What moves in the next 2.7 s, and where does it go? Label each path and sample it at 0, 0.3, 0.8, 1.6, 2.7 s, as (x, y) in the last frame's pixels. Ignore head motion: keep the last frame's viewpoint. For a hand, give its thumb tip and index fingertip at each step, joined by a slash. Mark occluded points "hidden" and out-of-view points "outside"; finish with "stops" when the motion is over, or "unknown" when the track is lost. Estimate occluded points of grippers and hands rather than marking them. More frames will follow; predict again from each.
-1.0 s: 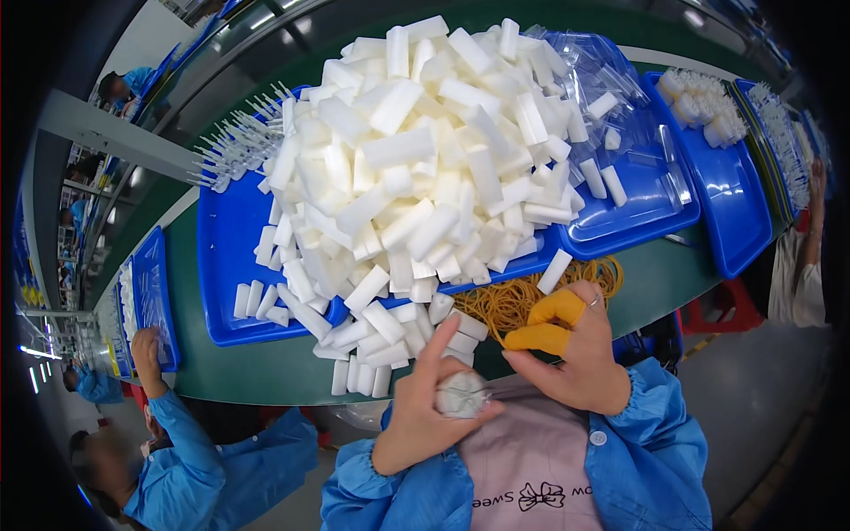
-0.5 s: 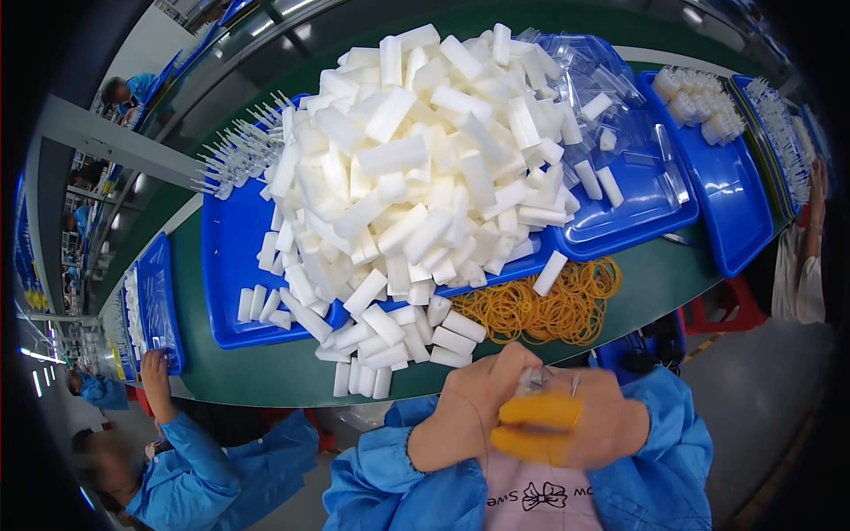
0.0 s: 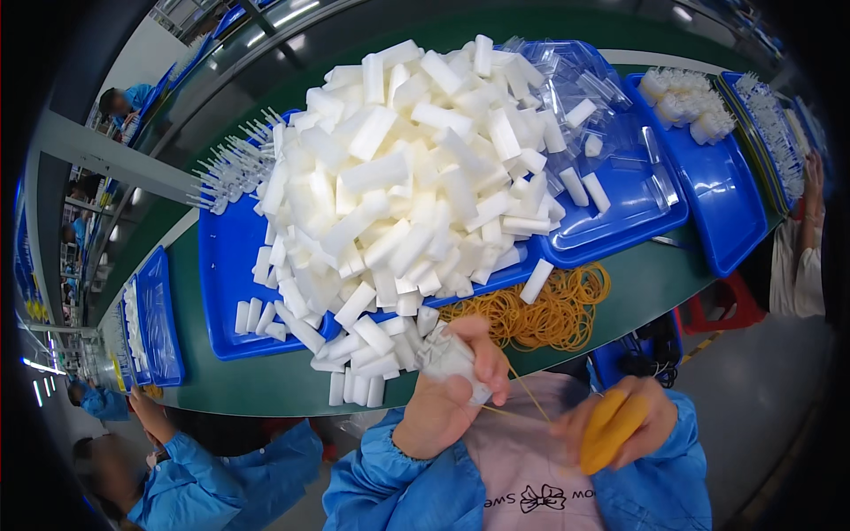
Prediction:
bundle of white foam pieces in clear sleeves: (453, 362) (522, 385) (496, 380) (513, 375) (513, 384)
yellow rubber band: (526, 396) (507, 384) (502, 400) (513, 387) (513, 393)
metal tweezers: (665, 242) (665, 242) (665, 242) (708, 290) (661, 302)
left hand: (462, 376)/(477, 316) (516, 386)/(511, 313) (510, 419)/(511, 320) (487, 355)/(542, 331) (490, 371)/(548, 347)
right hand: (613, 459)/(596, 454) (547, 407)/(530, 352) (676, 265)/(675, 255) (702, 289)/(696, 276) (645, 310)/(635, 317)

